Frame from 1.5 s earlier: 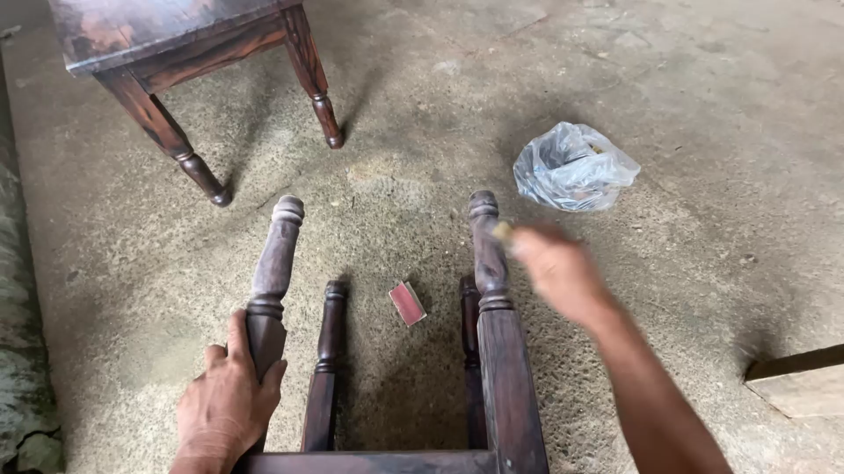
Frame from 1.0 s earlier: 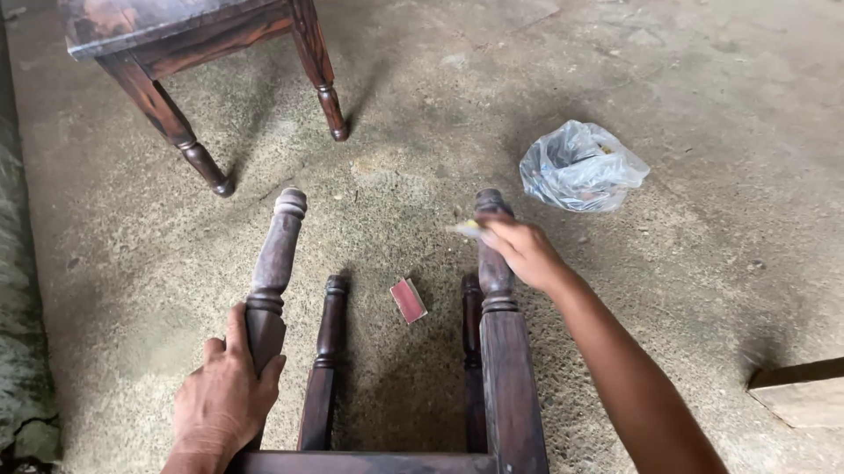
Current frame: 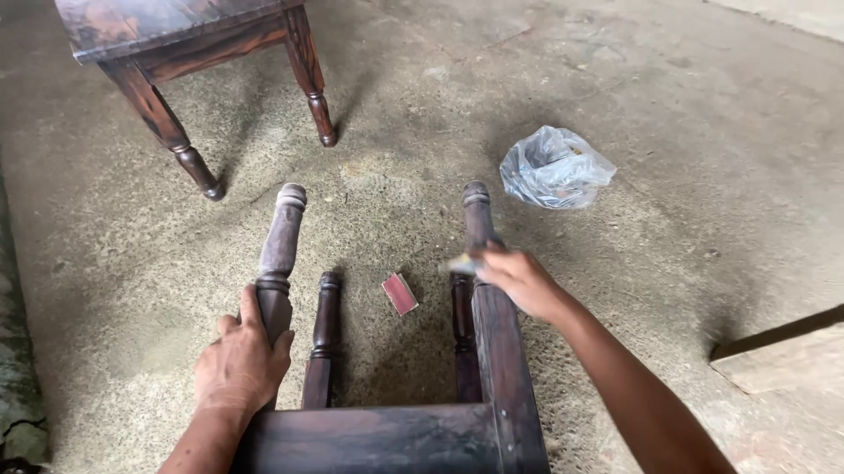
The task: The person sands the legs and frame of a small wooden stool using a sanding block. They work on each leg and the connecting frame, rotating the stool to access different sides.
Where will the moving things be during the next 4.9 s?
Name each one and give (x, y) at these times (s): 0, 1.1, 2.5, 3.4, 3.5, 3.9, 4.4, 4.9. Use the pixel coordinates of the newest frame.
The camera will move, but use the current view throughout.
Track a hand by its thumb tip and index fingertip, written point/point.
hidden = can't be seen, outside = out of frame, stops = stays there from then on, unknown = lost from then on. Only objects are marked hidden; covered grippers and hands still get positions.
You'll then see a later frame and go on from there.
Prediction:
small dark wooden stool: (389, 419) (388, 406) (366, 449) (355, 443) (358, 445) (361, 440) (360, 430) (359, 433)
folded grey and yellow sandpaper: (466, 265) (514, 420) (271, 425) (287, 402) (281, 412) (292, 403) (333, 390) (350, 404)
left hand: (288, 335)/(240, 282) (288, 327)/(240, 285) outside outside outside stops
right hand: (477, 271)/(456, 265) (537, 439)/(504, 411) (276, 435)/(280, 418) (288, 414)/(308, 419) (282, 425)/(287, 420) (297, 417)/(295, 401) (338, 402)/(361, 406) (346, 408)/(334, 398)

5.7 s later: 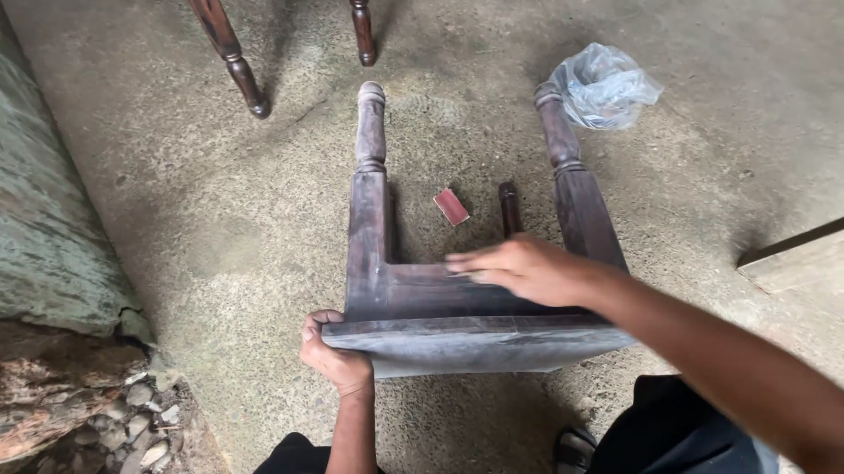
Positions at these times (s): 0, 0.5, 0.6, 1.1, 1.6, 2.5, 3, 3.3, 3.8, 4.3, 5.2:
small dark wooden stool: (475, 283) (477, 278) (478, 276) (475, 279) (469, 279) (474, 277) (478, 276) (477, 281) (494, 276) (493, 279) (468, 276)
folded grey and yellow sandpaper: (464, 267) (431, 262) (429, 261) (485, 256) (484, 260) (574, 300) (383, 314) (591, 317) (407, 323) (383, 332) (558, 325)
right hand: (480, 276)/(457, 272) (440, 267)/(452, 282) (439, 267)/(452, 279) (501, 263)/(503, 275) (495, 267)/(504, 278) (592, 324)/(560, 310) (392, 328)/(367, 318) (611, 336)/(576, 322) (413, 347)/(366, 348) (387, 349)/(350, 339) (547, 332)/(514, 322)

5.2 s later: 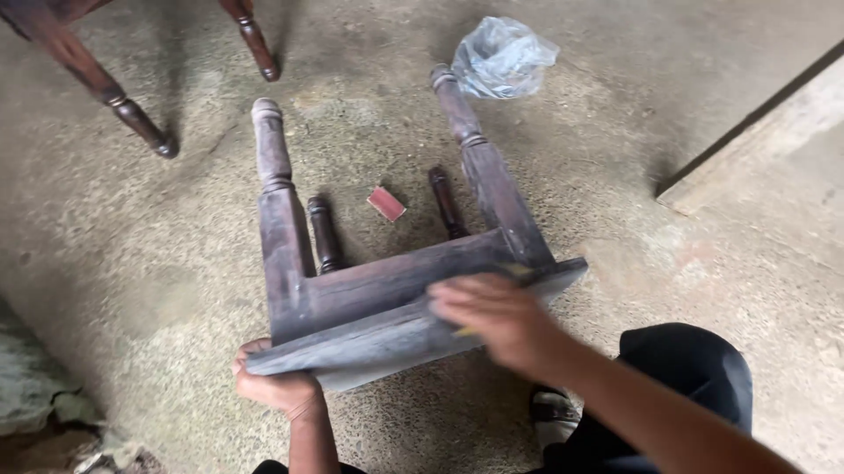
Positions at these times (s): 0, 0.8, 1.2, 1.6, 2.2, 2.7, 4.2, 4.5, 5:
small dark wooden stool: (402, 270) (399, 270) (399, 268) (402, 262) (487, 221) (489, 219) (576, 213) (576, 219) (583, 206)
folded grey and yellow sandpaper: (477, 296) (586, 255) (411, 307) (539, 242) (673, 197) (674, 154) (726, 197) (719, 217) (541, 162)
left hand: (237, 365)/(270, 350) (234, 367)/(269, 351) (236, 366)/(271, 352) (242, 359)/(261, 344) (458, 235)/(457, 258) (403, 235)/(376, 219) (472, 210)/(468, 222) (494, 214)/(490, 225) (450, 221)/(452, 213)
right hand: (469, 305)/(436, 305) (583, 271)/(562, 262) (398, 322)/(374, 316) (550, 254)/(528, 239) (671, 208)/(655, 198) (708, 158)/(686, 156) (753, 205)/(735, 194) (744, 232)/(724, 212) (573, 154)/(554, 150)

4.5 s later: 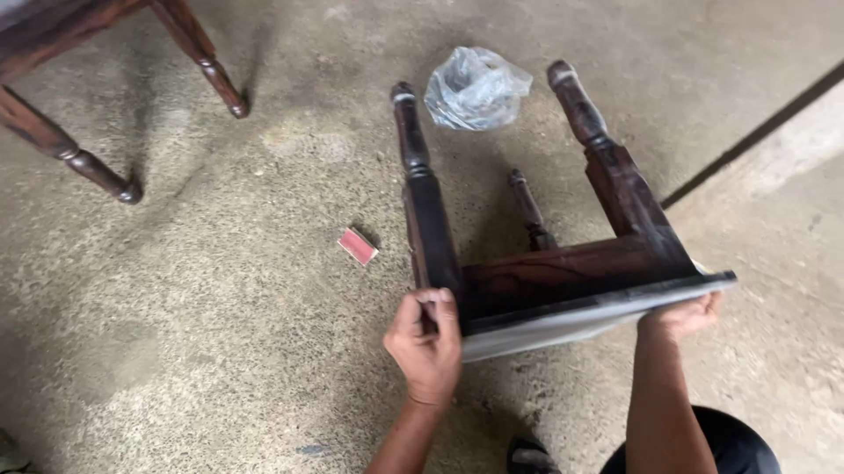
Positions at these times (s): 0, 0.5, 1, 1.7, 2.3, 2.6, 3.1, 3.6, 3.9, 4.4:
small dark wooden stool: (554, 261) (556, 257) (550, 265) (550, 265) (528, 249) (523, 248) (523, 248) (512, 271) (516, 271) (521, 271)
folded grey and yellow sandpaper: (698, 267) (495, 238) (448, 245) (417, 158) (427, 180) (459, 218) (422, 190) (608, 239) (533, 258) (546, 243)
left hand: (446, 294)/(443, 305) (404, 294)/(411, 280) (370, 245)/(367, 233) (320, 145)/(331, 145) (410, 191)/(427, 192) (368, 163)/(376, 149) (410, 196)/(427, 161) (608, 284)/(622, 259) (524, 298)/(546, 280) (529, 283)/(552, 271)
right hand: (723, 284)/(702, 262) (528, 231)/(509, 225) (451, 276)/(428, 263) (408, 189)/(393, 182) (413, 203)/(401, 188) (458, 238)/(450, 227) (575, 208)/(549, 206) (729, 228)/(721, 225) (730, 233)/(730, 227) (733, 239)/(742, 232)

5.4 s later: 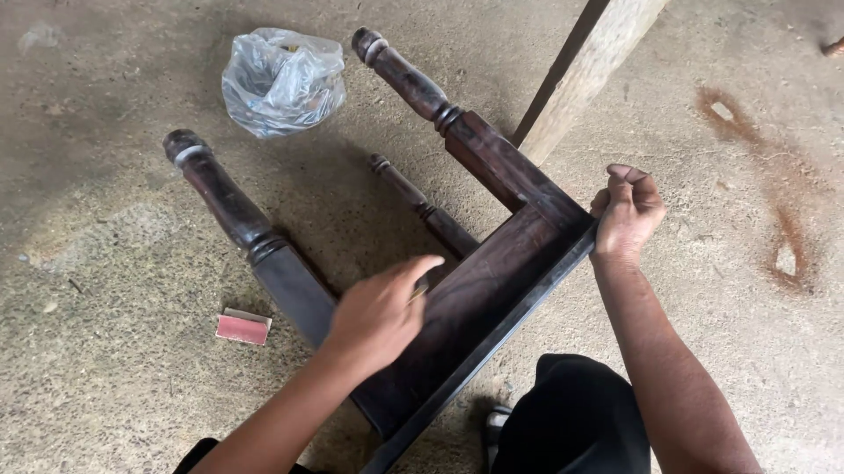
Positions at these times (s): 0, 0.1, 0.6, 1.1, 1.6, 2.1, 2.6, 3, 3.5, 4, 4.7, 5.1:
small dark wooden stool: (442, 283) (443, 287) (448, 284) (443, 279) (446, 283) (449, 288) (438, 279) (454, 271) (466, 265) (439, 273) (436, 272) (444, 281)
folded grey and yellow sandpaper: (421, 286) (452, 269) (451, 269) (509, 228) (433, 282) (437, 300) (428, 297) (459, 214) (487, 262) (392, 337) (472, 280) (489, 295)
left hand: (417, 298)/(433, 263) (478, 281)/(456, 284) (493, 296)/(475, 295) (547, 243)/(492, 263) (466, 329)/(436, 273) (472, 320)/(434, 286) (442, 352)/(433, 277) (459, 250)/(456, 208) (482, 315)/(511, 278) (366, 389)/(404, 353) (464, 311)/(494, 287) (487, 307)/(509, 284)
right hand: (616, 178)/(610, 172) (618, 177)/(611, 174) (620, 179)/(612, 175) (625, 178)/(615, 175) (620, 179)/(611, 176) (621, 181)/(613, 177) (619, 179)/(611, 176) (626, 175)/(615, 173) (629, 173)/(618, 171) (688, 321)/(689, 310) (400, 388)/(477, 372) (405, 399)/(478, 374)

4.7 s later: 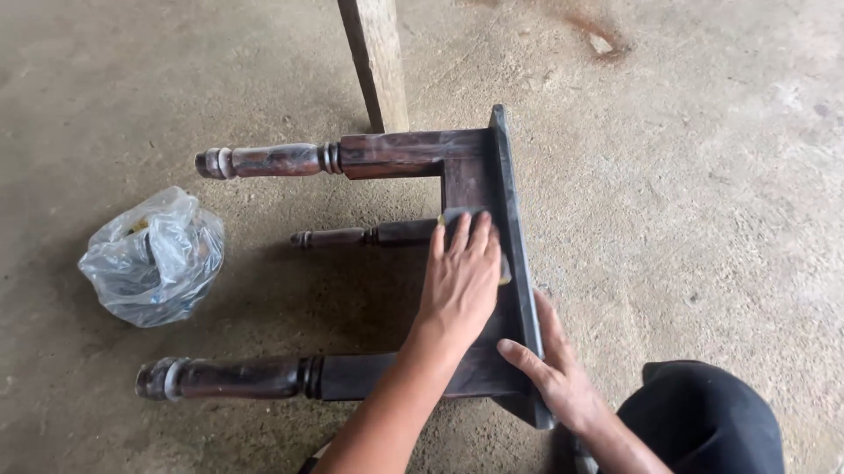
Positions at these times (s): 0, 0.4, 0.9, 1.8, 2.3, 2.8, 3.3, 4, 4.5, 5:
folded grey and yellow sandpaper: (470, 237) (487, 236) (473, 193) (468, 177) (463, 206) (449, 259) (459, 243) hidden hidden hidden
left hand: (486, 261)/(486, 226) (495, 244)/(491, 215) (501, 220)/(493, 199) (478, 199)/(479, 171) (468, 234)/(475, 198) (498, 305)/(480, 264) (495, 278)/(488, 247) (394, 215)/(411, 202) (407, 222)/(420, 217) (425, 235)/(430, 231)
right hand: (502, 350)/(531, 289) (512, 352)/(534, 290) (516, 356)/(531, 288) (516, 356)/(526, 284) (513, 355)/(527, 284) (515, 354)/(524, 278) (515, 356)/(531, 280) (518, 357)/(532, 285) (516, 348)/(536, 283) (457, 252)/(478, 199)

